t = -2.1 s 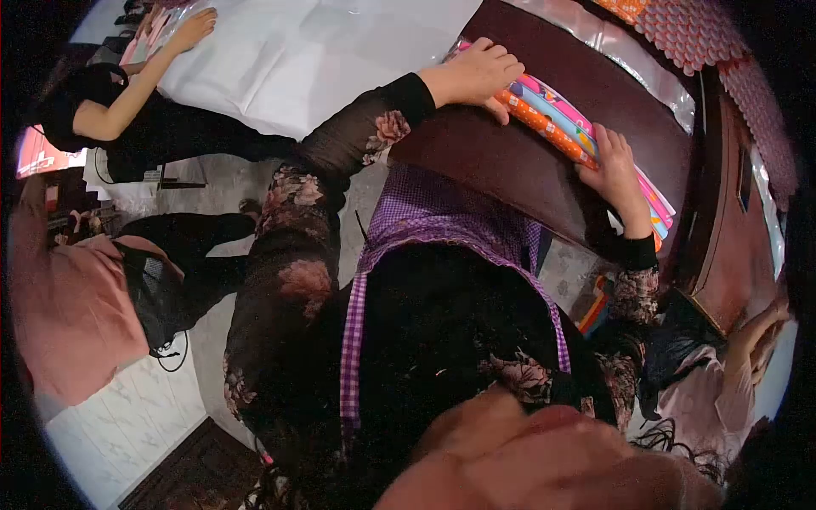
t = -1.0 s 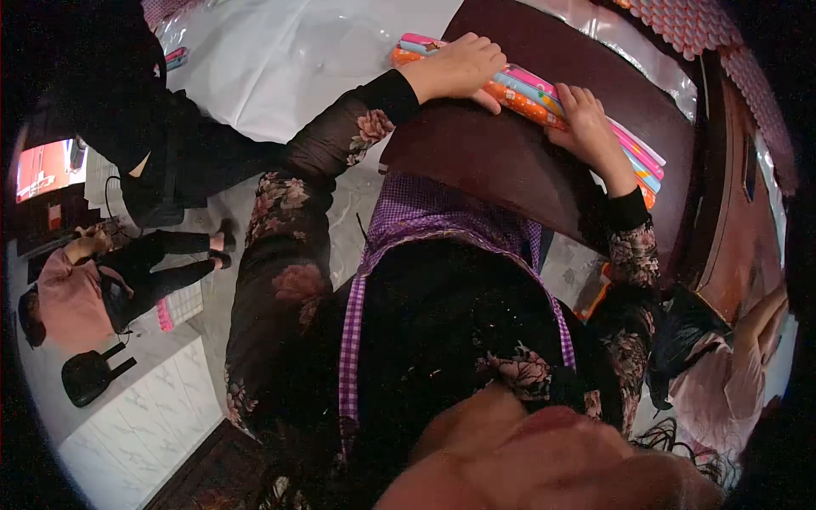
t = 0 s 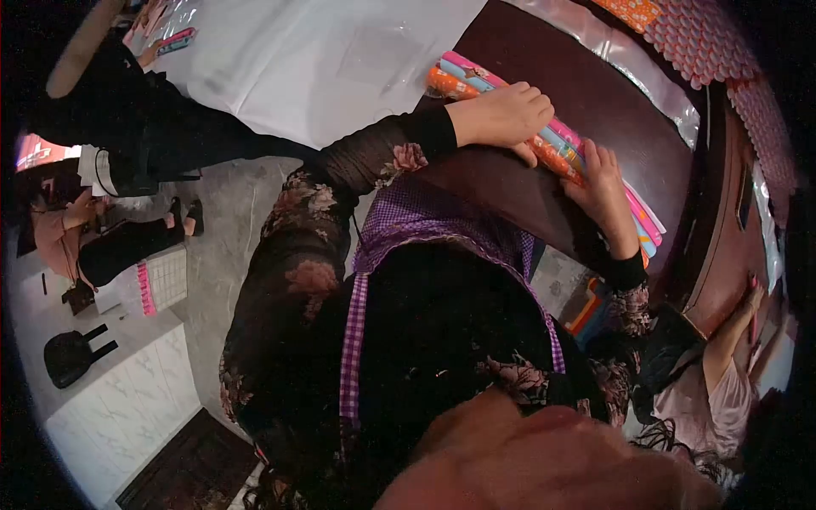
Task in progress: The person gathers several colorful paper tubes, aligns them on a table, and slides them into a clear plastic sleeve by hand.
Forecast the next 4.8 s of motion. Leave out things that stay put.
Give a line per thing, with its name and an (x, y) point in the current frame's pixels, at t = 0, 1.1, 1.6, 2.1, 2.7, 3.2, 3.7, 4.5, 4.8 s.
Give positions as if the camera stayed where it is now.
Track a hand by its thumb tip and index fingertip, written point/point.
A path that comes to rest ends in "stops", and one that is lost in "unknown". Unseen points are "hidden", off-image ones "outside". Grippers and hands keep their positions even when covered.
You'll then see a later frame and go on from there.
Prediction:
bundle of pink, blue and orange paper tubes: (556, 144) (533, 124) (523, 115) (501, 101) (518, 105) (528, 114) (518, 108) (500, 87) (503, 96)
clear plastic sleeve: (456, 79) (492, 94) (493, 95) (481, 88) (504, 95) (521, 108) (515, 105) (500, 87) (503, 96)
left hand: (530, 161)/(540, 116) (492, 125)/(510, 80) (526, 151)/(533, 107) (546, 171)/(555, 126) (407, 55)/(391, 27) (488, 118)/(512, 68) (514, 143)/(531, 88) (532, 152)/(548, 97) (504, 124)/(532, 68)
right hand: (573, 182)/(585, 139) (602, 210)/(623, 169) (598, 202)/(621, 160) (582, 187)/(605, 146) (591, 199)/(611, 160) (595, 207)/(616, 168) (591, 199)/(613, 162) (579, 180)/(596, 137) (580, 181)/(596, 140)

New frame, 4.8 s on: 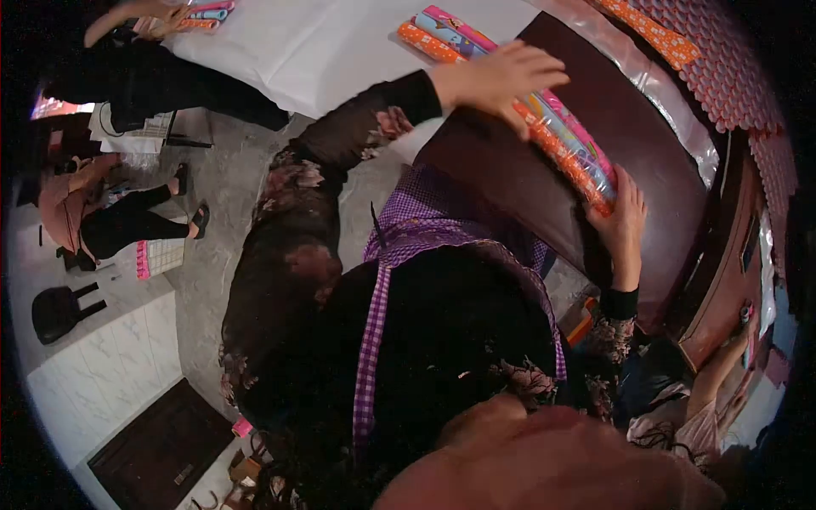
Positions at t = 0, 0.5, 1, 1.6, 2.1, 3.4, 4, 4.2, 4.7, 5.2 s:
bundle of pink, blue and orange paper tubes: (525, 99) (530, 109) (537, 120) (532, 131) (525, 123) (531, 121) (527, 115) (525, 113) (518, 106) (519, 107)
clear plastic sleeve: (525, 99) (530, 109) (548, 127) (544, 142) (544, 138) (557, 140) (544, 128) (540, 125) (533, 119) (534, 121)
left hand: (522, 132)/(562, 77) (471, 94)/(503, 46) (475, 102)/(504, 52) (469, 109)/(498, 62) (462, 103)/(489, 57) (468, 102)/(494, 52) stops
right hand: (593, 203)/(618, 163) (594, 206)/(621, 166) (625, 200)/(643, 185) (603, 203)/(602, 196) (623, 227)/(623, 221) (635, 257)/(628, 249) (625, 212)/(619, 206) (627, 206)/(618, 202) (627, 201)/(625, 206) (630, 205)/(628, 209)

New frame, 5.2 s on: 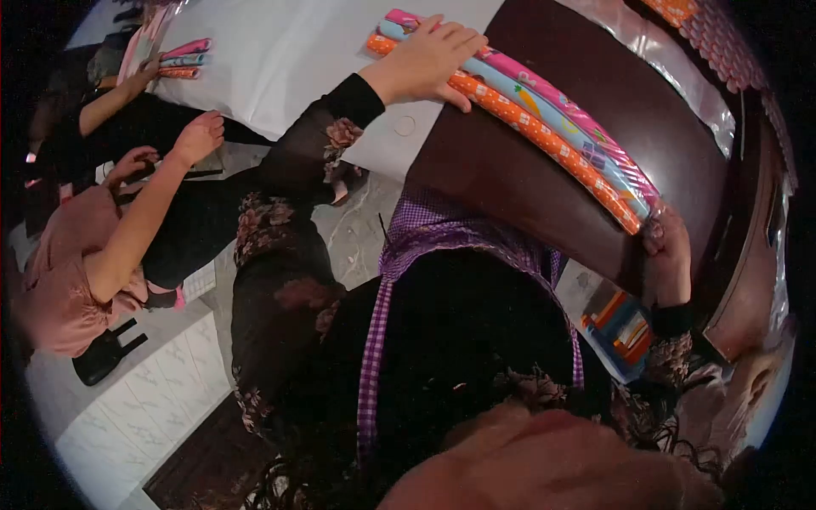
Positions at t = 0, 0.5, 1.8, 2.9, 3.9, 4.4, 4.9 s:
bundle of pink, blue and orange paper tubes: (525, 105) (536, 110) (534, 109) (535, 106) (539, 113) (541, 114) (535, 108)
clear plastic sleeve: (544, 117) (557, 125) (554, 123) (555, 121) (562, 131) (564, 131) (554, 122)
right hand: (658, 199)/(656, 203) (654, 210)/(651, 215) (649, 204)/(651, 215) (654, 196)/(647, 196) (651, 224)/(644, 219) (656, 211)/(649, 201) (656, 194)/(651, 201)

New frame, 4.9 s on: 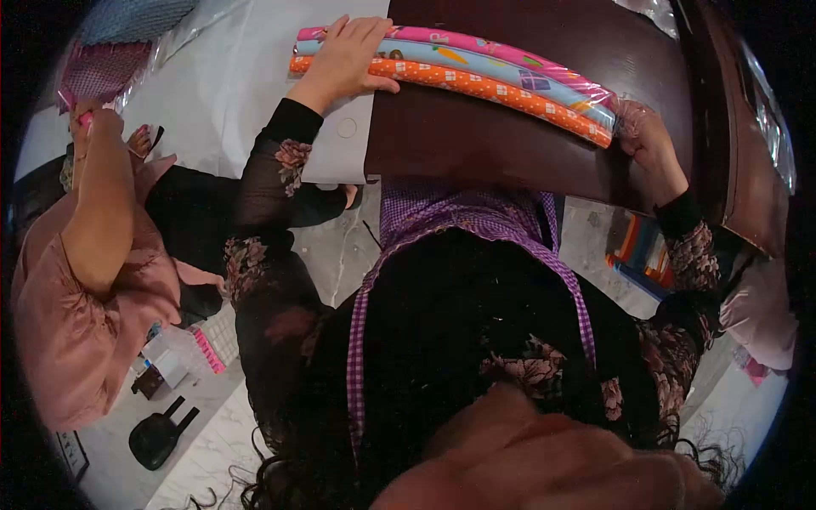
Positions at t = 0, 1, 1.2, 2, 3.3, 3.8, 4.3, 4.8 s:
bundle of pink, blue and orange paper tubes: (459, 62) (460, 60) (463, 63) (454, 63) (472, 69) stops
clear plastic sleeve: (482, 68) (483, 66) (486, 68) (480, 66) (502, 77) (500, 76) (512, 77) (504, 74)
left hand: (394, 84)/(394, 21) (394, 82)/(393, 18) (396, 87)/(397, 19) (393, 85)/(384, 22) (415, 89)/(415, 25) stops
right hand: (615, 97)/(614, 107) (604, 132)/(611, 144) (605, 131)/(612, 140) (615, 118)/(614, 126) (650, 132)/(639, 123) (671, 125)/(674, 115) (664, 152)/(651, 144) (629, 119)/(618, 115)

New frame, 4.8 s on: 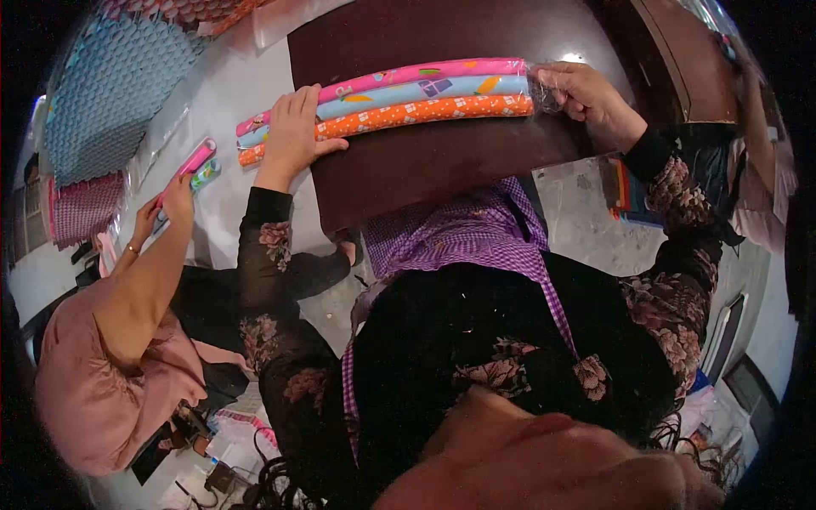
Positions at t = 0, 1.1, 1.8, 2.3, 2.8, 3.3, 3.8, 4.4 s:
bundle of pink, blue and orange paper tubes: (383, 98) (379, 102) (372, 102) (367, 102) (365, 101) (375, 101) (381, 100) (386, 97)
clear plastic sleeve: (408, 93) (401, 97) (392, 97) (389, 97) (391, 93) (396, 97) (403, 96) (410, 93)
left hand: (342, 140)/(317, 83) (344, 141)/(316, 83) (342, 140)/(314, 85) (342, 141)/(314, 86) (341, 140)/(312, 88) (342, 138)/(322, 81) (388, 130)/(370, 68) (440, 125)/(433, 56)
right hand: (540, 72)/(532, 73) (542, 70)/(528, 78) (523, 64)/(526, 70) (522, 62)/(531, 66) (529, 65)/(531, 70) (524, 63)/(523, 66) (517, 62)/(533, 72) (522, 68)/(532, 76)

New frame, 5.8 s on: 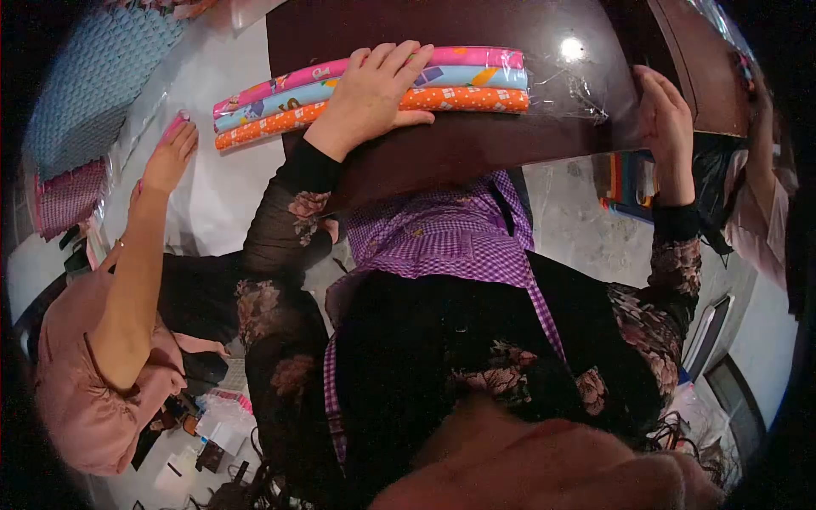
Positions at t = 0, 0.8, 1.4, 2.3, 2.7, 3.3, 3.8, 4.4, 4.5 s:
bundle of pink, blue and orange paper tubes: (370, 85) (352, 89) (362, 86) (369, 82) (368, 83) (365, 84) stops
clear plastic sleeve: (398, 82) (377, 84) (384, 83) (393, 80) (393, 79) (391, 81) stops
right hand: (638, 73)/(625, 64) (575, 88)/(555, 80) (552, 76)/(535, 73) (539, 82)/(526, 58) (536, 63)/(524, 61) (522, 58)/(523, 67) (525, 59)/(533, 71) (516, 57)/(522, 66) (520, 59)/(526, 68)

